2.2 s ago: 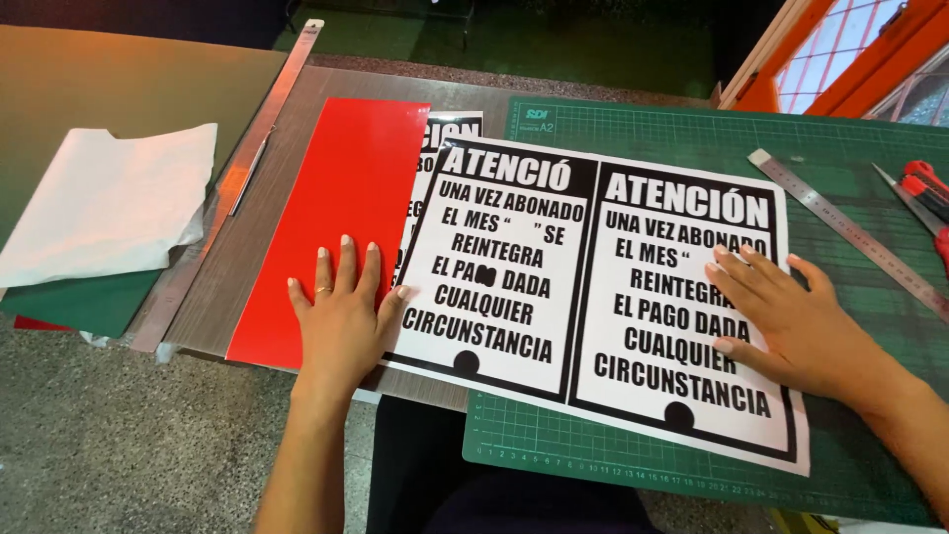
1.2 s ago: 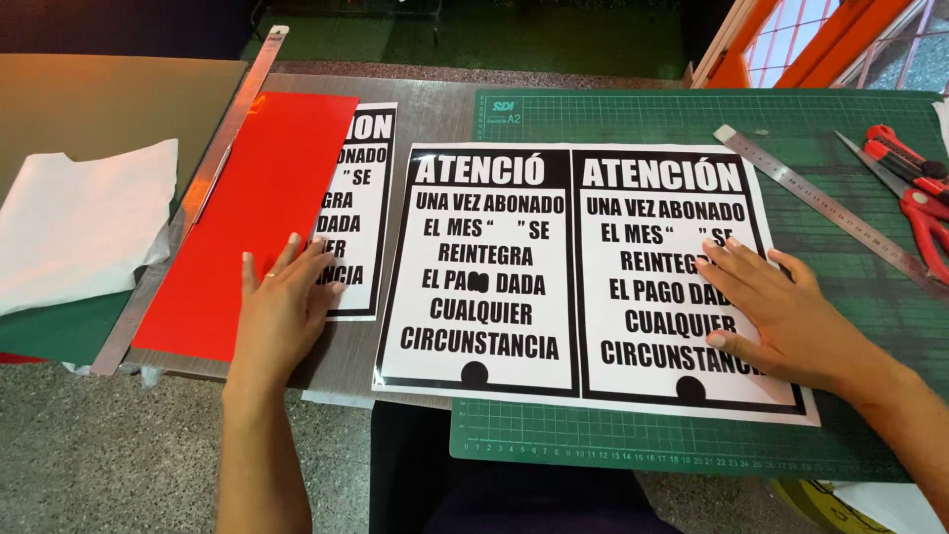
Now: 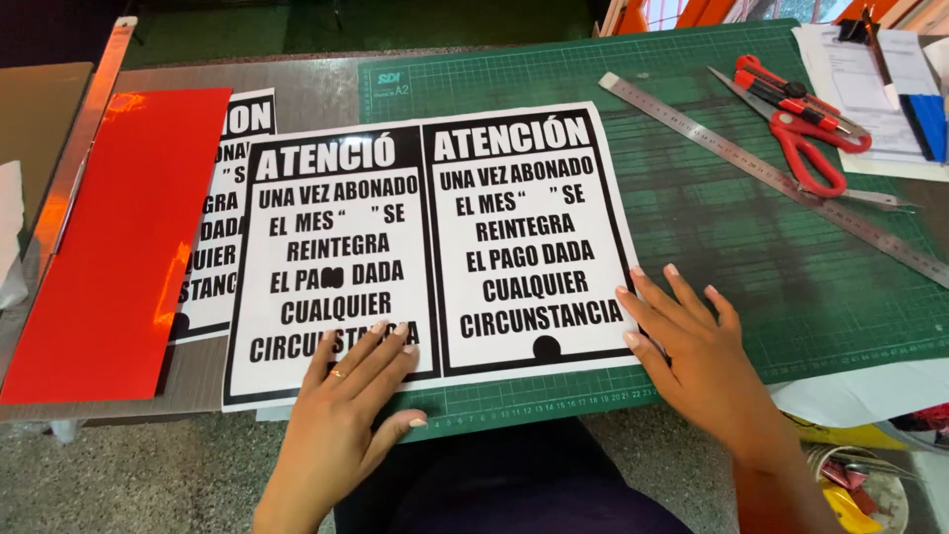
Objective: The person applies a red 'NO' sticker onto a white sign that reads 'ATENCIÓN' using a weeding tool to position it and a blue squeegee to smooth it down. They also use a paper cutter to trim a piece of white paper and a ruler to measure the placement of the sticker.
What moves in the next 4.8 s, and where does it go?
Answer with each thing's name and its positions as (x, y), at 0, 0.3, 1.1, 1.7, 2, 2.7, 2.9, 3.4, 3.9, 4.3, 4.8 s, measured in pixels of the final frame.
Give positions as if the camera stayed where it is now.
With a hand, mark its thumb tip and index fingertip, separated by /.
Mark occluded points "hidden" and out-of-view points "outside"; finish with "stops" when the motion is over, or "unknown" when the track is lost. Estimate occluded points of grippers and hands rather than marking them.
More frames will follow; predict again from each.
double ATENCIÓN sign sheet: (430, 252) (417, 246) (416, 240) (414, 241) (407, 244) (407, 224) stops
curled sheet of red NO stickers: hidden hidden outside outside outside (905, 157) (708, 242) (662, 270) stops
left hand: (426, 415)/(417, 353) (430, 408)/(412, 341) (549, 409)/(540, 328) (558, 378)/(545, 320) (544, 371)/(534, 316) (550, 370)/(540, 311) (547, 377)/(537, 322) (541, 371)/(537, 323) (540, 371)/(537, 326) (642, 411)/(648, 358) (675, 427)/(698, 352)
right hand: (635, 339)/(618, 294) (622, 333)/(611, 279) outside outside outside (896, 267)/(936, 228) (716, 291)/(754, 256) (676, 343)/(683, 294) (627, 348)/(656, 297) (695, 351)/(700, 305) outside

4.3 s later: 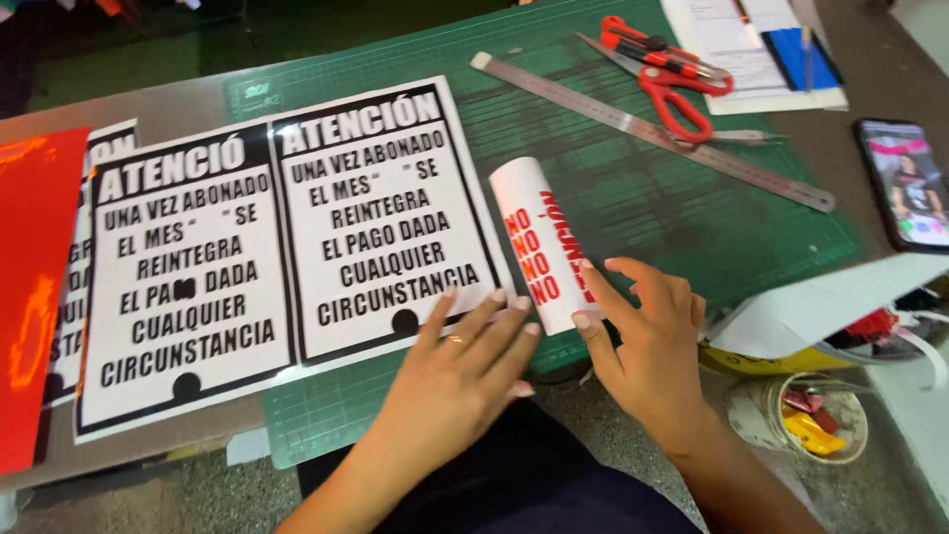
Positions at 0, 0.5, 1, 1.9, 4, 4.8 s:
curled sheet of red NO stickers: (543, 245) (549, 243) (550, 237) (545, 215) (545, 215) hidden
left hand: (535, 383)/(533, 330) (586, 392)/(590, 315) (587, 381)/(596, 308) (518, 431)/(514, 386) (322, 457)/(239, 410) outside
right hand: (581, 315)/(582, 269) (850, 328)/(860, 313) (914, 287)/(931, 257) (841, 283)/(820, 249) unknown

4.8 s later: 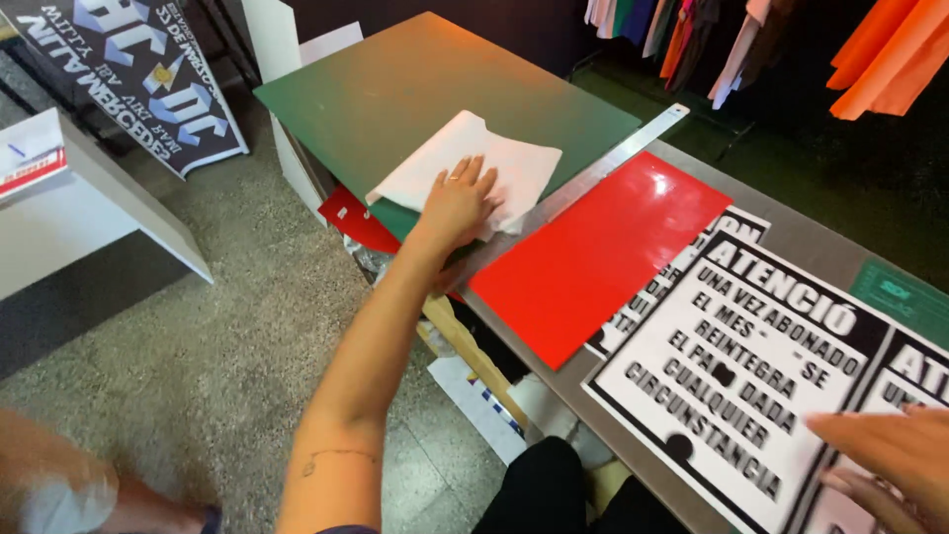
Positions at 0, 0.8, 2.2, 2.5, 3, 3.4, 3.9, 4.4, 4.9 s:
strip of transfer tape: hidden hidden hidden hidden (548, 150) (541, 148) (544, 154) (545, 117) (529, 166)
left hand: (500, 203)/(495, 173) (546, 169)/(551, 155) (541, 166)/(548, 144) (541, 166)/(549, 147) (551, 162)/(545, 138) (549, 157)/(545, 139) (562, 173)/(543, 126) (574, 179)/(540, 120) (545, 175)/(545, 127)
right hand: (830, 491)/(814, 403) (569, 167)/(565, 142) (555, 151)/(559, 152) (546, 167)/(555, 152) (552, 147)/(549, 151) (549, 146)/(541, 153) (551, 148)/(546, 153) (566, 99)/(554, 113) (547, 159)/(540, 176)

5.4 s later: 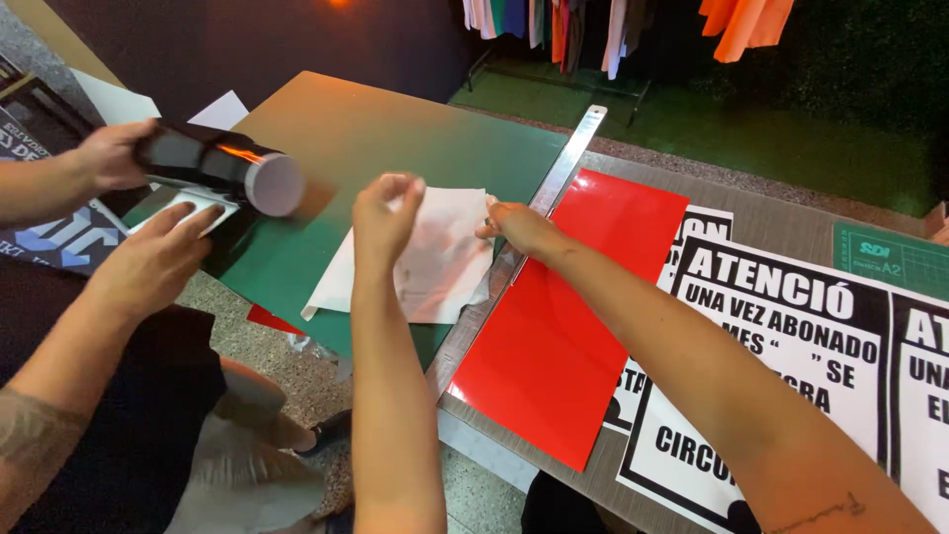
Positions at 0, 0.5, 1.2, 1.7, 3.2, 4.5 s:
strip of transfer tape: (488, 208) (515, 194) outside outside outside outside
left hand: (424, 185)/(418, 184) (429, 313)/(438, 316) outside outside outside outside
right hand: (494, 200)/(491, 228) (518, 191)/(512, 214) outside outside outside outside

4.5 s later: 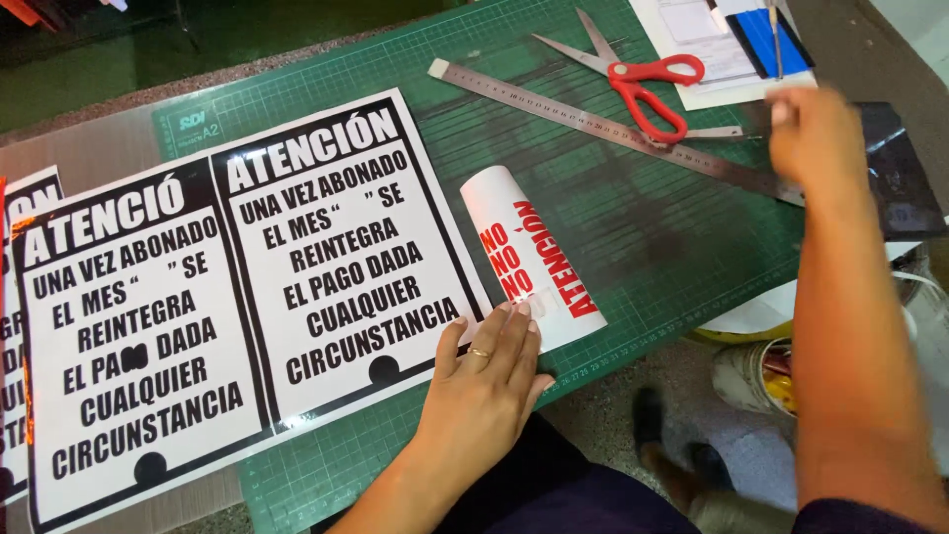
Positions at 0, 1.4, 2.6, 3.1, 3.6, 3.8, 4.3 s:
strip of transfer tape: (522, 310) (509, 320) (512, 323) (509, 320) (514, 315) (507, 321) (504, 322)
blue squeegee: (770, 42) (770, 42) (757, 34) outside (599, 288) (571, 273) (537, 264)
thin metal weeding tool: (776, 39) (794, 26) (633, 217) stops
left hand: (553, 372)/(533, 330) (543, 379)/(554, 324) (551, 377)/(555, 332) (547, 379)/(550, 328) (536, 382)/(543, 332) stops
right hand: (785, 109)/(768, 98) (812, 73)/(832, 59) (735, 54)/(779, 28) outside (620, 286)/(585, 306) (569, 278)/(570, 306) (532, 276)/(551, 293)

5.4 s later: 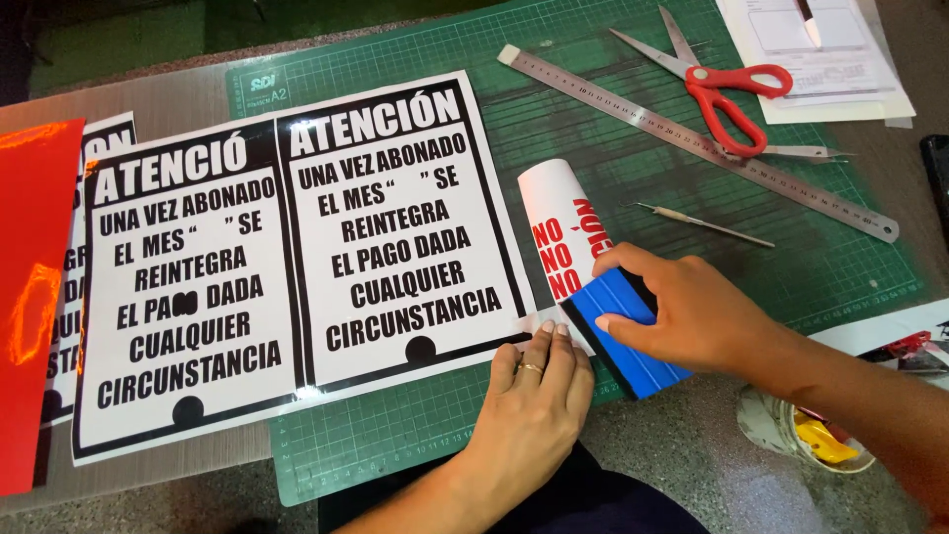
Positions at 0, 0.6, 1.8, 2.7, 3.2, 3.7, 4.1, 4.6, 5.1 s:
curled sheet of red NO stickers: (572, 245) (573, 255) (575, 240) (587, 253) (582, 256) (592, 265) (588, 267) (593, 261) (577, 270)
strip of transfer tape: (549, 319) (554, 316) (551, 315) (569, 313) (564, 312) (556, 317) (558, 317) (557, 310) (543, 306)
blue squeegee: (629, 332) (665, 325) (632, 327) (819, 232) (810, 244) stops
thin metal weeding tool: (706, 225) (706, 225) (706, 225) (706, 225) (706, 225) (706, 225) (683, 218) (733, 211) (617, 216)
left hand: (571, 384)/(578, 348) (573, 379)/(582, 340) (576, 375)/(577, 351) (634, 425)/(597, 353) (526, 324)/(508, 323) (504, 327)/(506, 323) (519, 319)/(513, 320) (521, 315)/(529, 296) (500, 310)/(517, 302)
right hand: (607, 328)/(603, 286) (638, 315)/(635, 273) (591, 318)/(599, 280) (788, 219)/(812, 156) (676, 324)/(639, 304) (678, 265)/(663, 245) (697, 220)/(688, 205) (726, 201)/(689, 187) (592, 195)/(534, 197)

